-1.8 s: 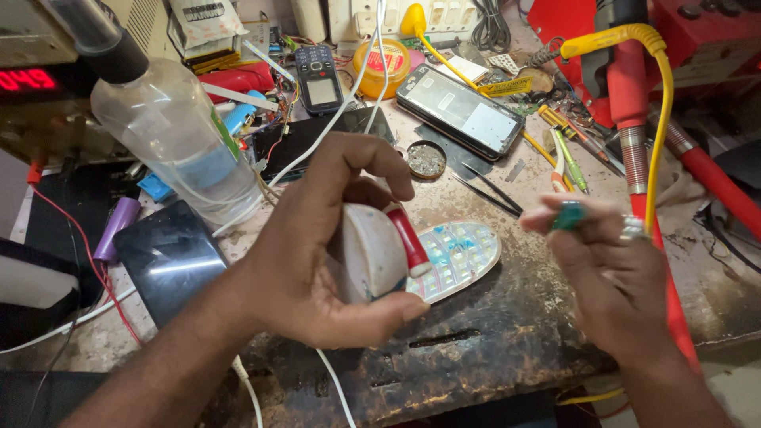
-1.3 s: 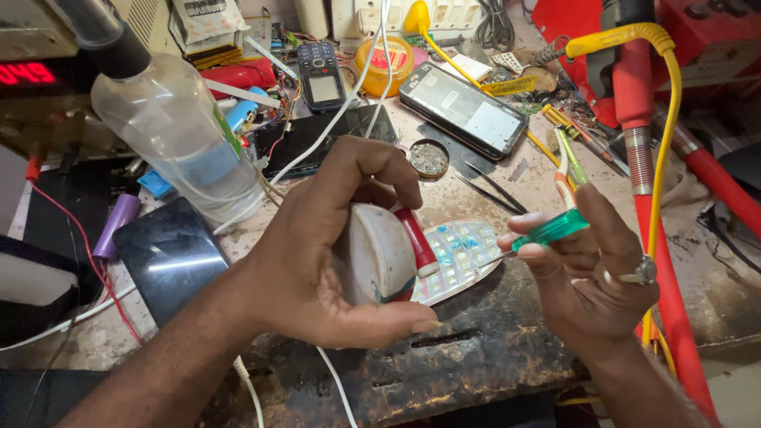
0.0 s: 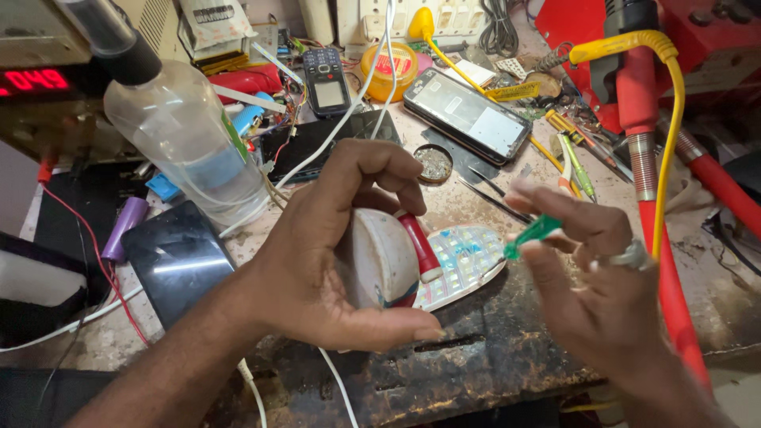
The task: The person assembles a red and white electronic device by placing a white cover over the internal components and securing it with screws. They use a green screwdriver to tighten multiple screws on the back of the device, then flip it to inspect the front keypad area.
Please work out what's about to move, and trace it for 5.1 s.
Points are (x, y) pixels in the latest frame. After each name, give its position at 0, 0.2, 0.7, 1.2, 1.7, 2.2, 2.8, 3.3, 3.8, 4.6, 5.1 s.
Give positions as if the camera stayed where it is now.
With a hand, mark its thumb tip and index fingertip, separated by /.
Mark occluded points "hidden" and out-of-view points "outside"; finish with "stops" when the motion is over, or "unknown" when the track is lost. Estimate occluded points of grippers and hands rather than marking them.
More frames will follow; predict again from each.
green screwdriver: (529, 237) (545, 240) (494, 263) (496, 269) (493, 267) (491, 264) (494, 271) (493, 264) (483, 282) (441, 147) (439, 148)
red and white folding LED device: (410, 265) (410, 265) (384, 277) stops
left hand: (429, 333)/(409, 171) (422, 341)/(409, 158) (315, 275)/(387, 199) (334, 237)/(384, 232) (336, 230)/(385, 229) (343, 233)/(390, 228) (343, 231)/(390, 226) (344, 232)/(391, 227) (341, 234)/(391, 231) (332, 229)/(382, 234) (334, 234)/(379, 233)
right hand: (524, 251)/(549, 201) (521, 254)/(524, 198) (488, 284)/(454, 213) (491, 286)/(465, 230) (495, 293)/(455, 233) (483, 291)/(452, 223) (497, 298)/(456, 221) (498, 289)/(478, 221) (480, 299)/(475, 257) (435, 169)/(420, 139) (436, 176)/(432, 144)

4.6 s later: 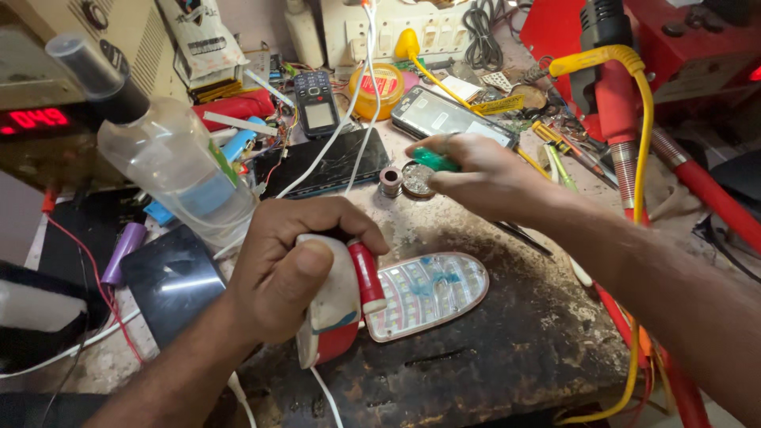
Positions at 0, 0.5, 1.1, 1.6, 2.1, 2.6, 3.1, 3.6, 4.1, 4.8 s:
green screwdriver: (433, 160) (433, 161) (398, 153) (401, 150) (407, 147) (430, 125) (457, 233) (446, 250) (455, 245) (509, 160)
small round tin of screws: (417, 180) (427, 182) (429, 188) (434, 186) (445, 185) stops
right hand: (428, 182)/(413, 153) (430, 189)/(425, 157) (401, 169)/(407, 152) (409, 170)/(414, 159) (405, 171)/(415, 145) (428, 142)/(439, 141) (449, 258)/(443, 253) (447, 265)/(442, 244) (441, 264)/(440, 241) (502, 181)/(487, 152)

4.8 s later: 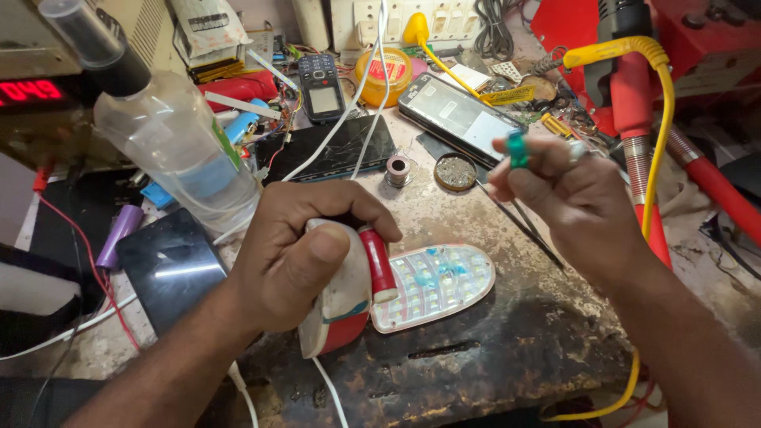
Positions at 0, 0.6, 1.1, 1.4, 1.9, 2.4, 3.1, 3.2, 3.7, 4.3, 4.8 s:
green screwdriver: (517, 152) (487, 209) (483, 207) (483, 209) (482, 209) (485, 205) (471, 204) (473, 204) (472, 217) (469, 214) (460, 217)
right hand: (509, 174)/(495, 144) (477, 232)/(504, 169) (471, 228)/(498, 167) (473, 231)/(499, 170) (472, 232)/(495, 172) (470, 222)/(468, 171) (463, 222)/(447, 152) (460, 229)/(437, 154) (463, 242)/(437, 161) (452, 243)/(434, 168) (455, 234)/(429, 187)

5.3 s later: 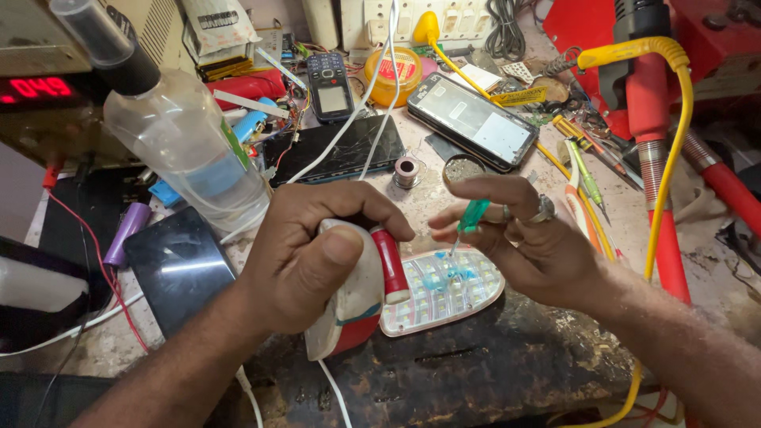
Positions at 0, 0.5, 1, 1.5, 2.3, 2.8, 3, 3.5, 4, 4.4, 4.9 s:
green screwdriver: (470, 219) (470, 223) (549, 189) (551, 226) (566, 221) (517, 268) (501, 284) (501, 290) (501, 283) (495, 188) (482, 199)
left hand: (340, 240)/(394, 233) (345, 243)/(397, 234) (349, 236)/(396, 230) (340, 238)/(395, 229) (345, 234)/(396, 230) (347, 237)/(401, 228) (347, 234)/(401, 230) (345, 232)/(400, 228) (347, 231)/(398, 225) (346, 228)/(399, 225) (353, 223)/(402, 225)
right hand: (466, 239)/(460, 189) (470, 247)/(467, 200) (528, 208)/(565, 141) (537, 249)/(567, 184) (551, 243)/(583, 183) (522, 289)/(531, 231) (503, 303)/(502, 249) (499, 299)/(509, 258) (499, 299)/(518, 252) (486, 217)/(513, 143) (483, 224)/(495, 164)

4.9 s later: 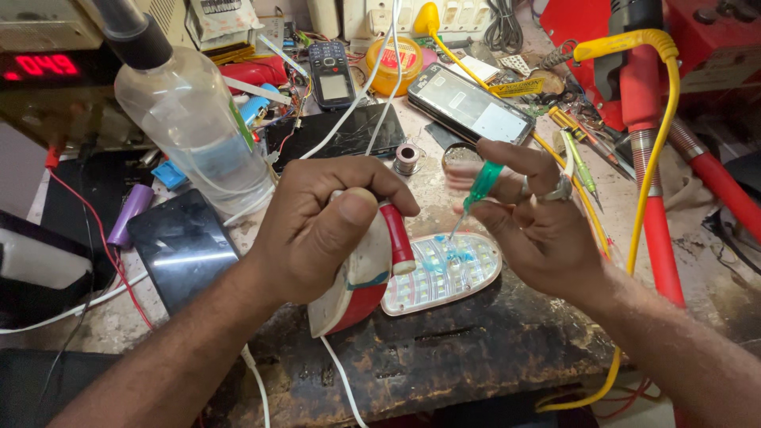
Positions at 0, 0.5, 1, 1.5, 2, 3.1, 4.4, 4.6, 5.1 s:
green screwdriver: (479, 188) (480, 199) (482, 182) (423, 191) (419, 195) (459, 255) (440, 275) (435, 279) (556, 206)
left hand: (359, 200)/(403, 210) (363, 207)/(404, 211) (363, 204)/(406, 212) (370, 211)/(409, 213) (366, 209)/(408, 213) (399, 214)/(419, 189) (389, 210)/(412, 193) (389, 211)/(409, 196) (381, 209)/(407, 192)
right hand: (480, 213)/(493, 152) (472, 222)/(483, 165) (467, 209)/(493, 139) (416, 227)/(413, 168) (418, 225)/(413, 172) (461, 281)/(477, 218) (443, 287)/(451, 250) (440, 293)/(443, 250) (515, 227)/(588, 162)

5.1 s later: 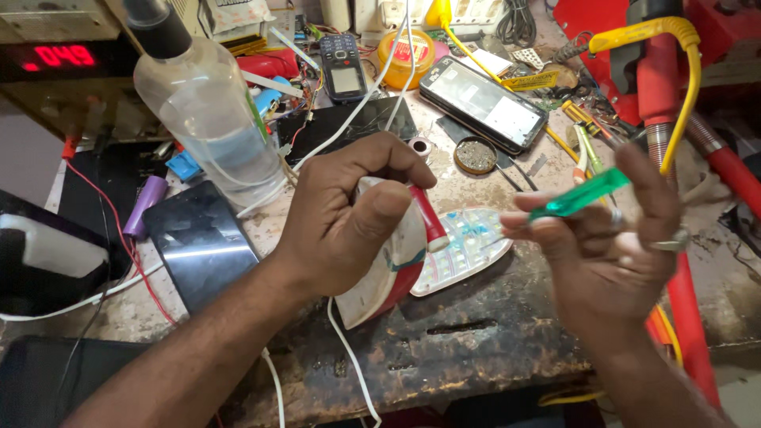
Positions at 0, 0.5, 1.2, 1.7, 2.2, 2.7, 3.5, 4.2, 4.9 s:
green screwdriver: (568, 201) (541, 219) (518, 220) (528, 226) (519, 222) (600, 187) (562, 187) (573, 278) (542, 266)
red and white folding LED device: (414, 251) (414, 251) (416, 252) (415, 252) (415, 251) (415, 251) (455, 233) (457, 253) (451, 244)
left hand: (397, 200)/(419, 185) (395, 205)/(420, 184) (391, 209)/(418, 188) (393, 206)/(420, 190) (395, 204)/(419, 188) (372, 224)/(414, 178) (470, 307)/(424, 175) (439, 327)/(433, 209) (438, 318)/(415, 223)
right hand: (526, 221)/(603, 156) (523, 241)/(576, 180) (513, 241)/(536, 191) (506, 251)/(555, 198) (508, 247)/(549, 196) (549, 209)/(580, 190) (551, 211)/(548, 178) (543, 291)/(617, 238) (525, 290)/(570, 227)

